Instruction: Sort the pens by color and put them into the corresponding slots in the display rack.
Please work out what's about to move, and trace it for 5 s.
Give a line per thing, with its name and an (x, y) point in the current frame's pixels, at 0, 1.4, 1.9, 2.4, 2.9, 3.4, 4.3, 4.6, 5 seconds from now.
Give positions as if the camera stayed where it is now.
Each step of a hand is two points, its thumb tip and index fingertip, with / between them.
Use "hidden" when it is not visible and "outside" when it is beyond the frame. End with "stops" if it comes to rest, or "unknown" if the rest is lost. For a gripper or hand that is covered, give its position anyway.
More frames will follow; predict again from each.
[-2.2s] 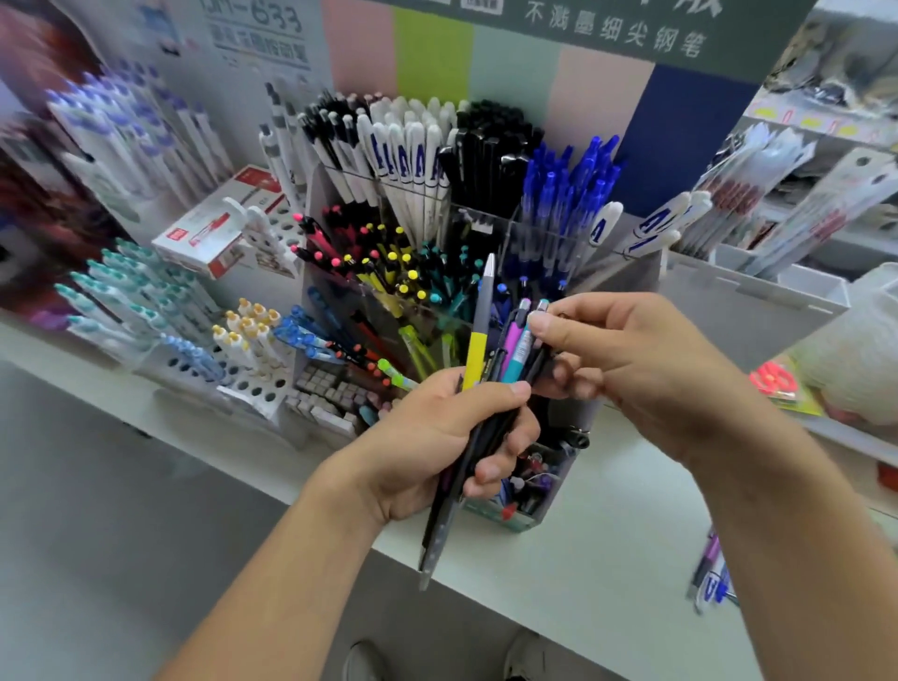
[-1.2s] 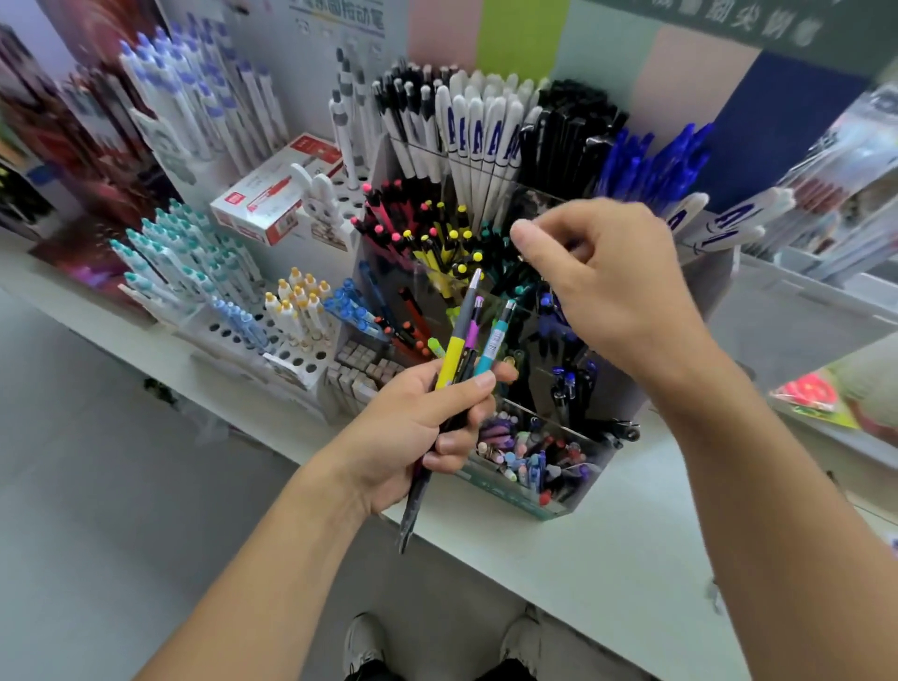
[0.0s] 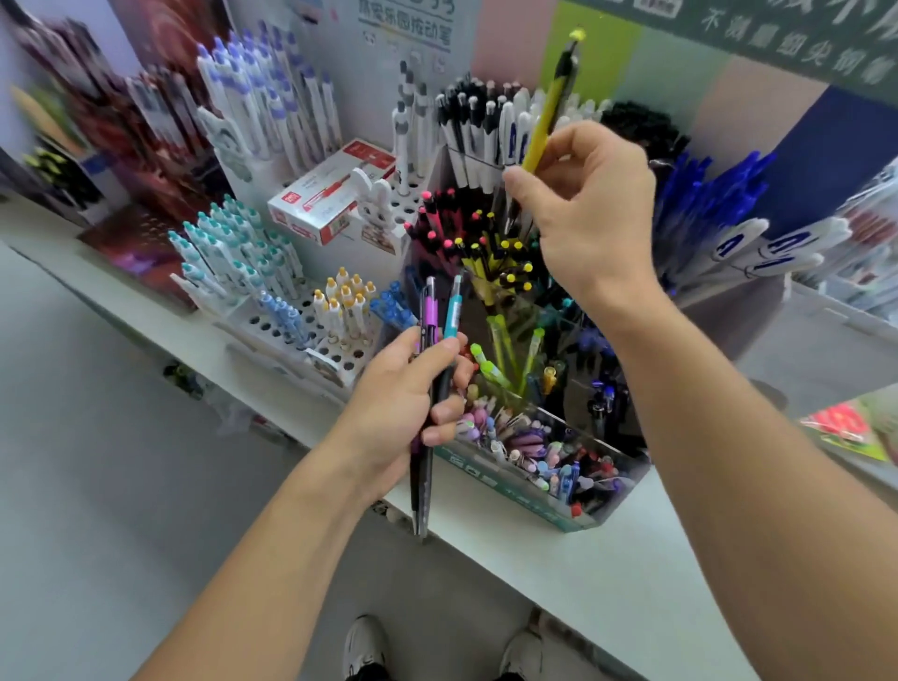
purple click pen: (429, 331) (426, 372) (503, 384) (722, 465) (609, 488) (701, 375) (678, 370) stops
purple click pen: hidden (375, 484) (443, 484) (542, 478) (579, 478) (711, 364) hidden hidden hidden
teal click pen: (450, 334) (400, 362) (465, 361) (578, 371) (631, 385) (546, 354) (572, 333) (577, 262) hidden
slim black pen: (424, 470) (388, 476) (453, 485) (560, 486) (583, 495) (535, 433) (498, 438) (473, 433) (508, 320)
left hand: (457, 341)/(466, 343) (427, 398)/(425, 385) (499, 417)/(502, 392) (629, 386)/(606, 420) (632, 422)/(652, 395) (562, 361)/(572, 379) (558, 352)/(591, 366) (467, 347)/(492, 373) (523, 330)/(511, 312)
right hand: (512, 168)/(529, 169) (488, 201)/(510, 233) (522, 318)/(532, 343) (774, 393)/(784, 409) (643, 422)/(634, 417) (807, 339)/(809, 345) (597, 290)/(590, 302) (600, 222)/(599, 210) (553, 277)/(562, 263)

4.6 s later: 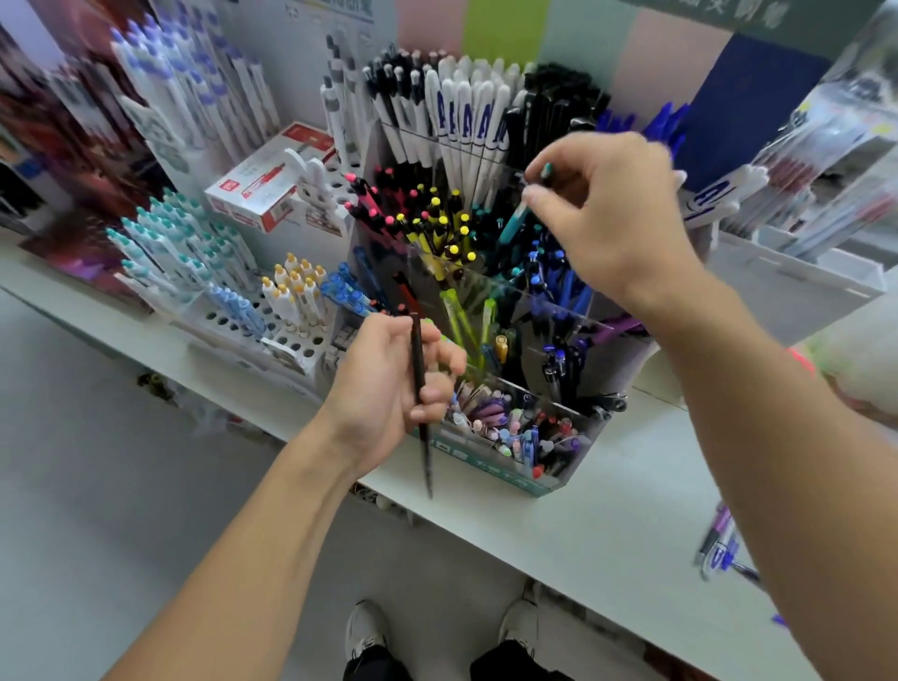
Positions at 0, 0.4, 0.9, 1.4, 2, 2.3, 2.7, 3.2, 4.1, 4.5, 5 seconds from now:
slim black pen: (422, 403) (444, 289) (657, 134) (572, 129) hidden hidden hidden hidden hidden hidden hidden
teal click pen: (749, 473) (749, 473) (749, 473) (749, 473) (749, 473) (749, 473) (749, 473) (749, 473) (784, 486) (746, 444) (586, 365)
translucent blue pen: (738, 532) (738, 532) (738, 532) (738, 532) (738, 532) (738, 532) (703, 447) (723, 441) (777, 469) (757, 422) (580, 337)
white pen with blue clip: (726, 535) (726, 535) (726, 535) (726, 535) (726, 535) (726, 535) (701, 466) hidden hidden (681, 501) (619, 480)
purple click pen: (718, 522) (718, 522) (718, 522) (718, 522) (718, 522) (718, 522) hidden hidden hidden (736, 457) (613, 356)
purple click pen: (764, 510) (764, 510) (764, 510) (764, 510) (764, 510) (764, 510) (764, 510) (764, 510) (782, 496) (760, 455) (704, 412)
purple click pen: (792, 593) (792, 593) (792, 593) (792, 593) (792, 593) (792, 593) (784, 533) (777, 492) (749, 505) (733, 512) (563, 475)
left hand: (411, 320)/(436, 343) (457, 297)/(448, 281) (545, 211)/(529, 168) (487, 194)/(512, 111) (801, 497)/(792, 471) (755, 550)/(719, 501) (707, 481)/(688, 461) (731, 457)/(702, 450) (759, 503)/(746, 484) (746, 487)/(751, 481) (635, 420)/(608, 411)
right hand: (529, 186)/(528, 174) (492, 245)/(501, 231) (741, 35)/(729, 68) (566, 103)/(577, 98) (882, 501)/(879, 510) (784, 608)/(843, 592) (790, 545)/(808, 539) (756, 516)/(775, 544) (835, 556)/(832, 562) (794, 503)/(789, 513) (599, 370)/(601, 385)

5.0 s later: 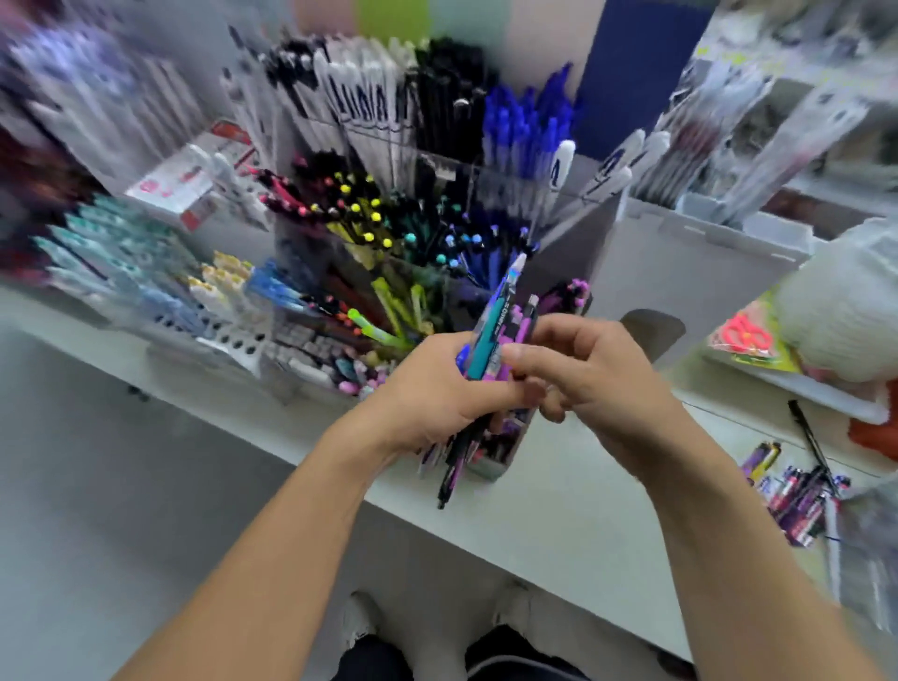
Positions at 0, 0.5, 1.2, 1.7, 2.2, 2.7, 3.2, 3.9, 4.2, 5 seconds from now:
teal click pen: (485, 345) (449, 308) (502, 274) (464, 262) (361, 276) (349, 293) (386, 291) (381, 263) (450, 240) (408, 256)
translucent blue pen: (488, 317) (452, 290) (526, 246) (462, 223) (361, 259) (348, 281) (389, 279) (407, 268) (473, 230) (504, 286)
white pen with blue clip: (548, 459) (432, 431) (474, 407) (481, 348) (424, 338) (417, 345) (445, 357) (456, 268) (720, 85) (589, 187)
purple click pen: (521, 334) (491, 352) (532, 329) (555, 295) (593, 220) hidden hidden hidden hidden hidden
purple click pen: (628, 387) (516, 326) (561, 319) (594, 306) (628, 221) hidden hidden hidden hidden hidden
purple click pen: (457, 456) (449, 426) (533, 402) (553, 341) (452, 319) (444, 315) (527, 256) hidden hidden hidden
left hand: (541, 398)/(516, 390) (492, 330)/(498, 353) (535, 286)/(554, 325) (497, 260)/(535, 279) (397, 264)/(411, 265) (383, 283)/(394, 278) (423, 291)/(444, 284) (419, 234)/(437, 214) (492, 240)/(523, 244) (445, 274)/(464, 274)
right hand: (501, 349)/(511, 365) (504, 311)/(508, 322) (549, 280)/(550, 298) (604, 262)/(603, 272) (631, 177)/(640, 186) (554, 238)/(560, 244) (587, 258)/(576, 252) (503, 286)/(493, 284) (789, 60)/(779, 43) (490, 277)/(501, 274)

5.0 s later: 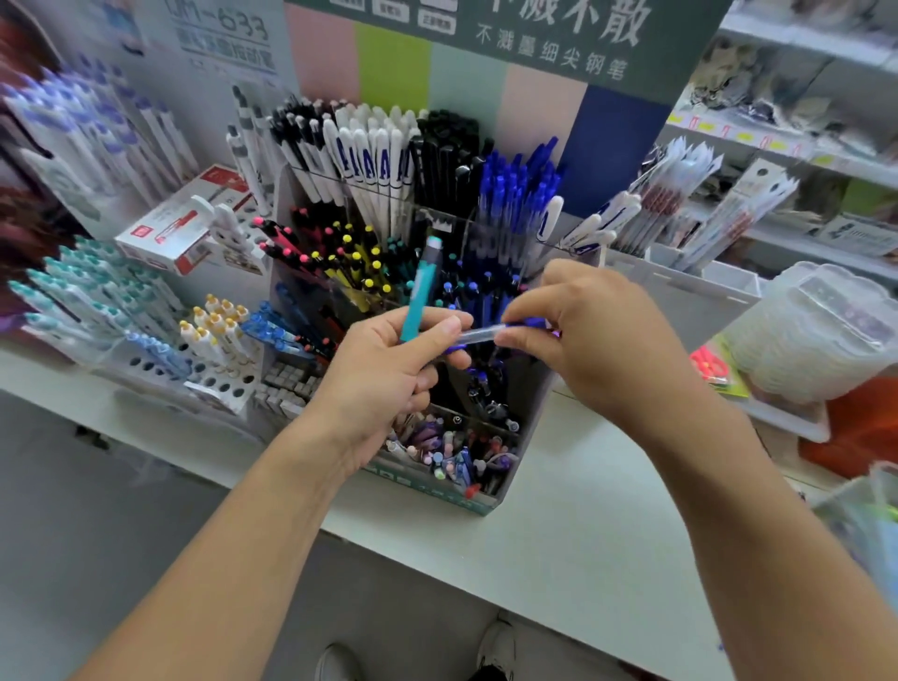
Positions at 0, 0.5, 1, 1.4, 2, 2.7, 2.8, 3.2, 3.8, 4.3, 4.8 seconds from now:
teal click pen: (417, 306) (441, 263) (428, 273) (414, 262) (461, 189) (427, 208) (427, 203) (437, 257) (436, 276) hidden hidden
translucent blue pen: (502, 331) (652, 93) (551, 144) (544, 138) (545, 154) hidden hidden hidden hidden hidden hidden
left hand: (449, 321)/(465, 321) (441, 258)/(470, 274) (431, 292)/(435, 274) (408, 285)/(419, 277) (475, 212)/(476, 163) (411, 227)/(444, 211) (410, 234)/(429, 212) (385, 292)/(368, 269) (407, 306)/(393, 271) (370, 276)/(380, 257) (371, 311)/(378, 272)
right hand: (492, 324)/(499, 320) (599, 133)/(579, 148) (523, 155)/(561, 168) (510, 152)/(575, 160) (571, 113)/(561, 145) (537, 131)/(535, 146) (468, 147)/(486, 184) (422, 217)/(436, 227) (446, 233)/(442, 244) (437, 271)/(424, 258) (390, 263)/(389, 270)

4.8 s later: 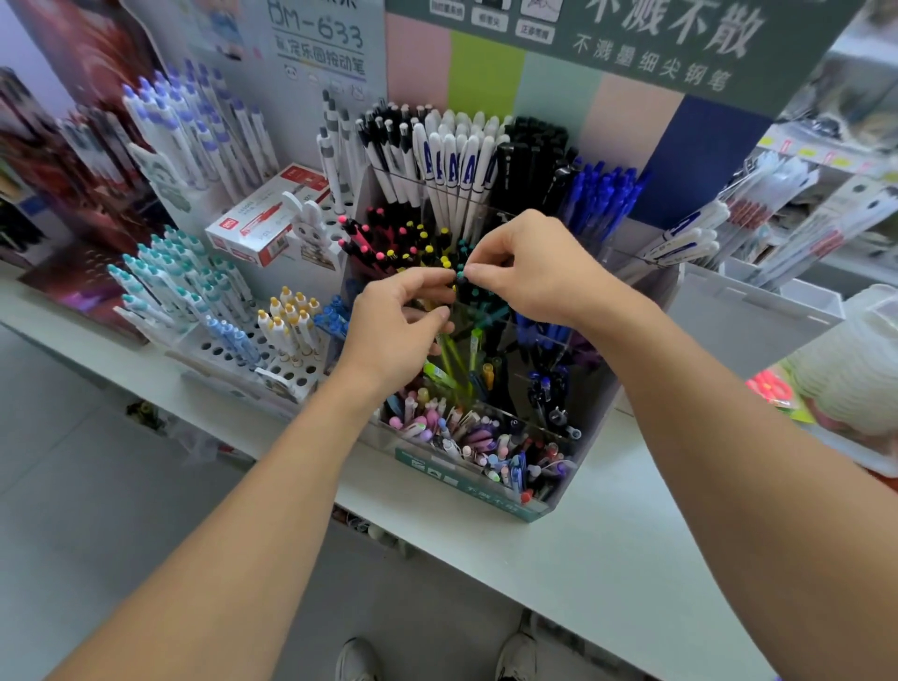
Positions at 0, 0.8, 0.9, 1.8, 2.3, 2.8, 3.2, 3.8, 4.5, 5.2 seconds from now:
black pen: hidden (633, 95) (594, 103) hidden hidden hidden hidden hidden hidden hidden
pair of black pens: hidden hidden hidden hidden (827, 494) (827, 494) (827, 494) (789, 461) (772, 471) (713, 475)
pink click pen: hidden hidden hidden hidden (812, 545) (812, 545) (812, 545) (812, 545) (783, 518) (747, 483)
bunch of white, yellow and purple pens: (776, 533) (776, 533) (776, 533) (776, 533) (776, 533) (776, 533) (776, 533) (738, 478) (750, 469) (692, 474)
cluster of pink, purple and white pens: (826, 564) (826, 564) (826, 564) (826, 564) (826, 564) (826, 564) (827, 553) (745, 524) (765, 532) (780, 512)
blue capped pen: (817, 662) (817, 662) (817, 662) (817, 662) (817, 662) (773, 629) (768, 614) (779, 599) stops
left hand: (441, 310)/(451, 273) (501, 212)/(483, 179) (490, 228)/(479, 177) (467, 293)/(468, 271) (784, 550)/(746, 496) (777, 535)/(774, 519) (764, 519)/(748, 496) (742, 545)/(720, 476) (765, 505)/(732, 460) (713, 507)/(716, 498)
right hand: (467, 264)/(463, 271) (677, 38)/(678, 16) (603, 72)/(603, 42) (519, 281)/(527, 254) (806, 578)/(827, 579) (802, 627)/(821, 598) (799, 579)/(843, 577) (790, 483)/(798, 477) (754, 540)/(811, 553) (784, 471)/(779, 463)

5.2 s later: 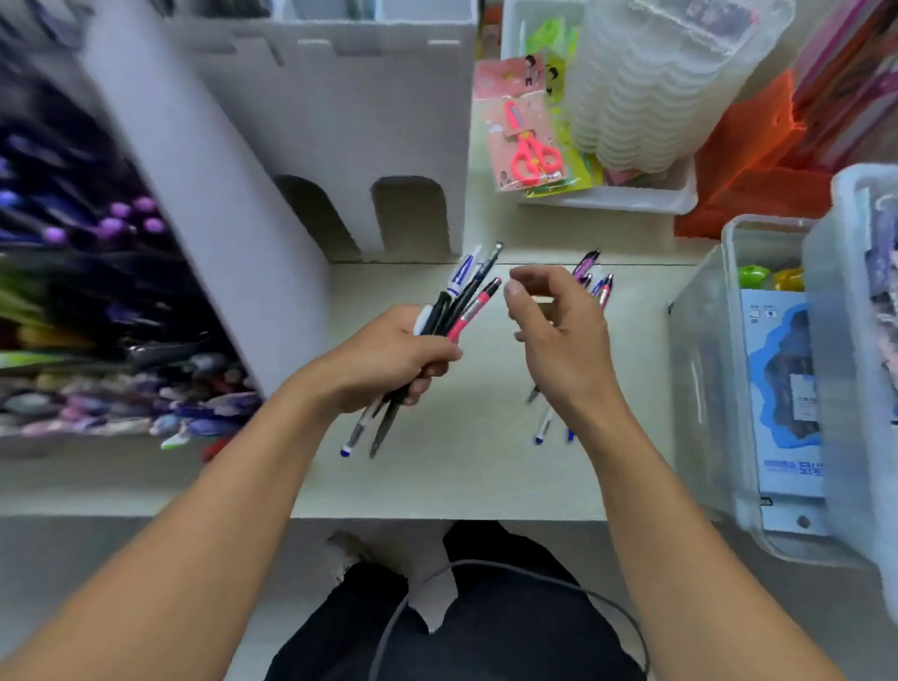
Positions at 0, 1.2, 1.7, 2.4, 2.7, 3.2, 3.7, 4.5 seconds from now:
pair of black pens: (449, 316) (22, 401) outside outside outside hidden hidden hidden
pink click pen: (464, 317) outside outside outside outside outside outside outside
bunch of white, yellow and purple pens: (424, 326) outside outside outside outside outside outside outside
left hand: (455, 353)/(444, 347) outside/(9, 388) outside outside outside outside outside outside
right hand: (511, 280)/(511, 270) outside unknown

